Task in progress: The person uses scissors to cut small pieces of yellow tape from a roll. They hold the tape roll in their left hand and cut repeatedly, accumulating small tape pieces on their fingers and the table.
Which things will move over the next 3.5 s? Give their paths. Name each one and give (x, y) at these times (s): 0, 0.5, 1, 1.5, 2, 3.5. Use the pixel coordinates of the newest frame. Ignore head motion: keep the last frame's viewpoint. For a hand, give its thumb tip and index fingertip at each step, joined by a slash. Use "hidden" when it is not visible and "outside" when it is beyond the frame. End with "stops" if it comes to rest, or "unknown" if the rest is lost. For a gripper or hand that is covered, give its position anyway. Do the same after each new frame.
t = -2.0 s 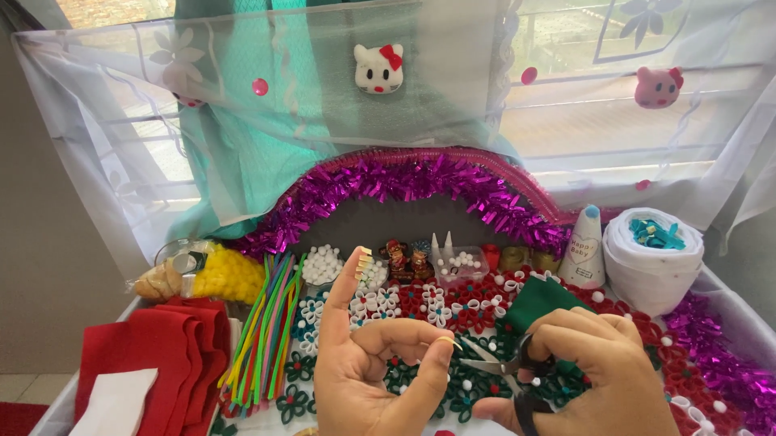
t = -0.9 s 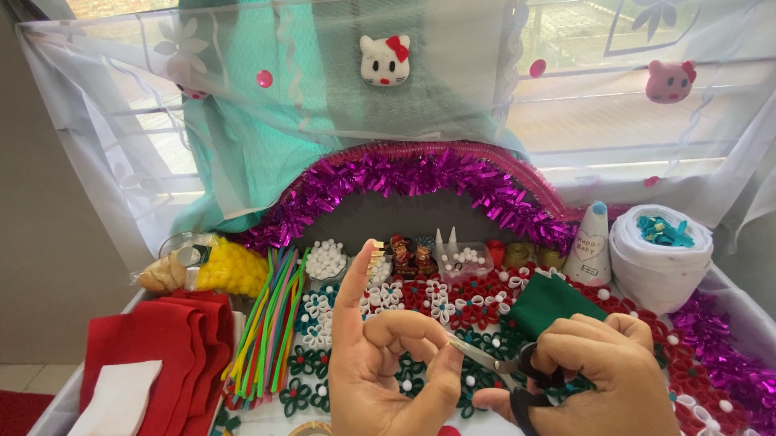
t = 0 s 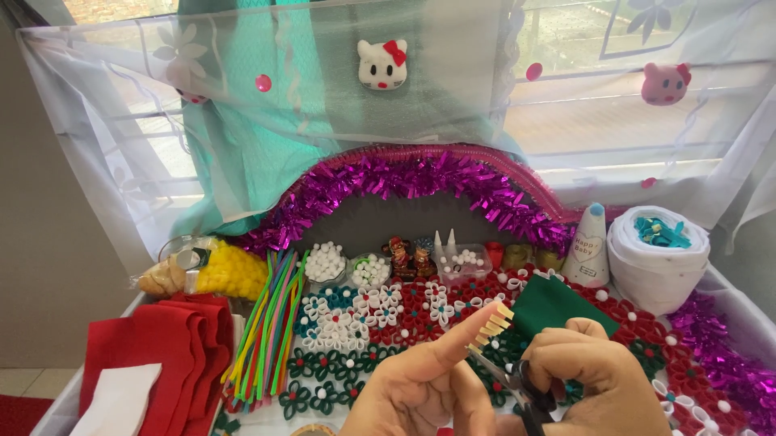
black-handled scissors: (514, 385) (513, 396) (526, 411) (535, 368) (506, 388) (612, 414)
long curled yellow tape strip: hidden hidden hidden (416, 317) (409, 355) (456, 319)
short yellow tape strip: hidden hidden hidden hidden (458, 393) (494, 368)
row of small yellow tape pieces: (495, 325) (512, 358) (453, 288) (322, 274) (276, 324) (364, 272)
left hand: outside/(498, 304) outside/(521, 338) (478, 397)/(452, 269) (464, 366)/(310, 267) (435, 379)/(264, 308) (480, 374)/(349, 256)
right hand: (487, 420)/(569, 392) (512, 423)/(508, 372) outside/(497, 392) (503, 366)/(574, 362) (479, 410)/(554, 394) (506, 388)/(589, 351)

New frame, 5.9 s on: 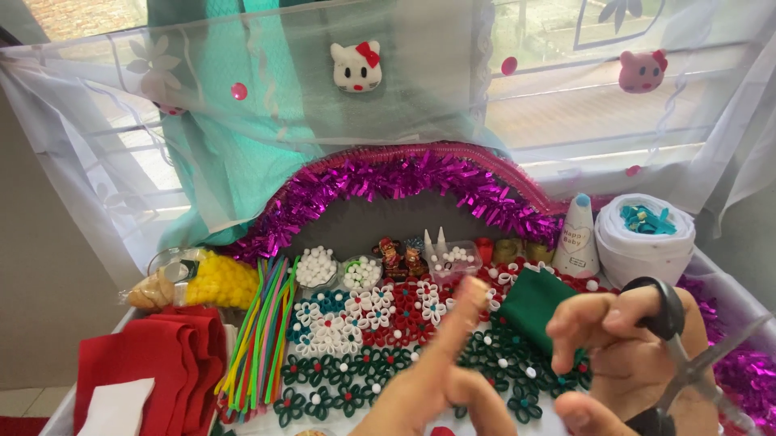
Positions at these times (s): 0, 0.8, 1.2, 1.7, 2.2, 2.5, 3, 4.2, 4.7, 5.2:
black-handled scissors: (689, 373) (595, 397) (595, 390) (491, 374) (495, 373) (497, 373) (512, 378) (505, 399) (507, 416) (515, 379)
short yellow tape strip: hidden (480, 369) (483, 358) (438, 347) (438, 348) (440, 349) hidden hidden hidden (452, 363)
row of small yellow tape pieces: (478, 298) (399, 262) (375, 259) (330, 265) (333, 266) (340, 270) (430, 280) (488, 353) (456, 313) (358, 276)
left hand: outside/(479, 287) (486, 364)/(388, 243) (471, 353)/(363, 241) (433, 333)/(316, 255) (435, 336)/(317, 256) (439, 338)/(325, 256) (451, 382)/(399, 262) (424, 427)/(503, 324) (455, 424)/(459, 292) (448, 354)/(352, 258)
right hand: (556, 391)/(606, 323) (505, 371)/(574, 332) (499, 373)/(578, 340) (462, 407)/(528, 393) (465, 409)/(545, 394) (466, 408)/(554, 391) (486, 414)/(568, 392) (488, 424)/(515, 399) outside/(533, 418) (491, 416)/(561, 388)

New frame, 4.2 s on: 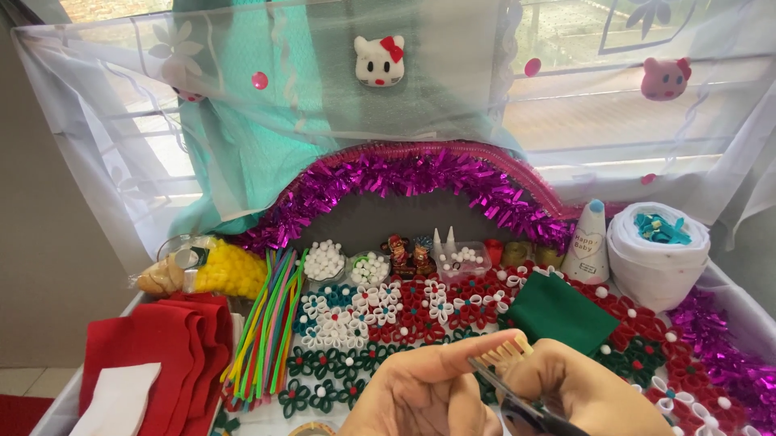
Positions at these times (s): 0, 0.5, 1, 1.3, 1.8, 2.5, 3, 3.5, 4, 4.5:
black-handled scissors: (512, 400) (517, 416) (523, 380) (524, 379) (523, 366) (522, 364) (523, 348) (525, 350) (517, 355) (517, 359)
short yellow tape strip: hidden hidden (468, 359) (467, 359) (461, 347) (459, 341) (461, 339) (455, 340) (460, 335) (469, 340)
row of small yellow tape pieces: (504, 351) (474, 310) (375, 269) (375, 268) (376, 272) (376, 275) (381, 277) (375, 280) (376, 277) (386, 277)
left hand: (442, 420)/(518, 324) (473, 419)/(474, 290) (464, 350)/(368, 251) (464, 342)/(366, 251) (458, 334)/(370, 255) (453, 329)/(369, 259) (453, 329)/(374, 262) (448, 327)/(369, 261) (447, 330)/(366, 262) (459, 332)/(380, 261)
right hand: (494, 424)/(521, 401) outside/(542, 420) (497, 416)/(569, 392) (499, 414)/(576, 388) (496, 398)/(581, 378) (489, 392)/(580, 379) (492, 376)/(579, 374) (490, 380)/(580, 374) (483, 380)/(575, 380) (486, 386)/(581, 385)

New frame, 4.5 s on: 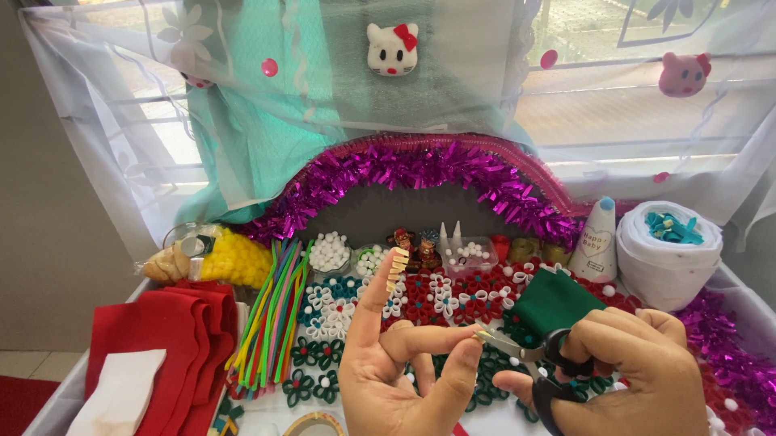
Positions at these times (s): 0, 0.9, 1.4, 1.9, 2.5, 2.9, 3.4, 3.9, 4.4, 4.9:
black-handled scissors: (526, 355) (543, 356) (538, 380) (538, 413) (562, 417) (646, 417) (650, 411) (530, 364) (523, 373) (529, 383)
short yellow tape strip: (480, 334) hidden hidden hidden hidden (515, 362) (524, 361) (468, 343) (470, 349) (478, 359)
row of small yellow tape pieces: (396, 269) (390, 258) (462, 309) (554, 374) (462, 282) (420, 258) (442, 268) (386, 258) (392, 260) (408, 262)
left hand: (470, 326)/(390, 252) (474, 347)/(392, 243) unknown
right hand: (493, 380)/(591, 382) (504, 377)/(605, 385) (512, 398)/(602, 392) (515, 427)/(588, 404) outside/(540, 423) (541, 372)/(621, 343) (540, 363)/(624, 342) (497, 394)/(572, 383) (497, 407)/(584, 392) (509, 419)/(584, 402)

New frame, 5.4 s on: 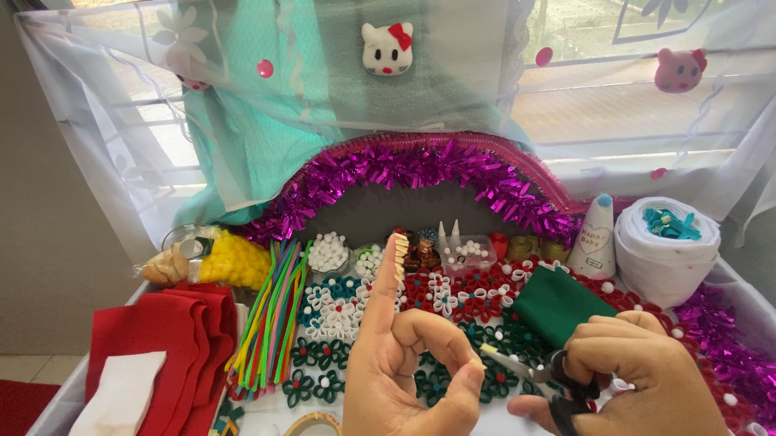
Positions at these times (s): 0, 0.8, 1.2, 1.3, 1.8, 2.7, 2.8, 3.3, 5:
black-handled scissors: (537, 377) (533, 391) (534, 399) (534, 405) (533, 416) (530, 378) (529, 375) (533, 375) (539, 398)
row of small yellow tape pieces: (400, 258) (513, 324) (521, 341) (528, 354) (521, 356) (399, 272) (400, 273) (401, 275) (524, 346)
left hand: (483, 357)/(390, 235) (475, 391)/(518, 304) (473, 368)/(528, 325) (478, 368)/(535, 336) (471, 384)/(536, 332) (482, 358)/(385, 241) (482, 355)/(385, 242) (486, 355)/(394, 244) (508, 397)/(542, 321)
right hand: (513, 409)/(607, 391) (509, 425)/(593, 395) (512, 427)/(593, 396) (528, 427)/(598, 407) outside/(553, 421) (507, 419)/(576, 389) (508, 417)/(575, 390) (511, 411)/(586, 387) (514, 424)/(602, 399)

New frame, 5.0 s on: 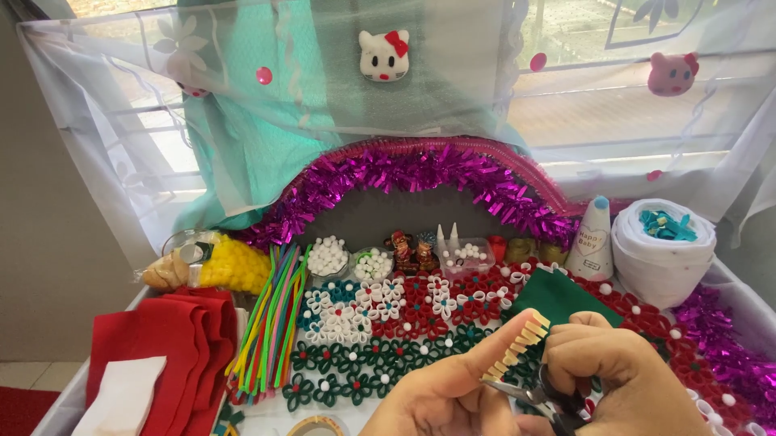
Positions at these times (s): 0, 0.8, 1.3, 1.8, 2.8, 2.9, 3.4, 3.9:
black-handled scissors: (535, 397) hidden hidden (538, 423) hidden hidden (613, 390) (657, 411)
long curled yellow tape strip: hidden hidden hidden hidden (466, 338) (456, 340) (455, 292) (478, 292)
short yellow tape strip: hidden hidden hidden hidden hidden hidden (494, 368) (519, 363)
row of small yellow tape pieces: (519, 345) (531, 356) (538, 363) (515, 332) (369, 270) (368, 271) (362, 262) (376, 289)

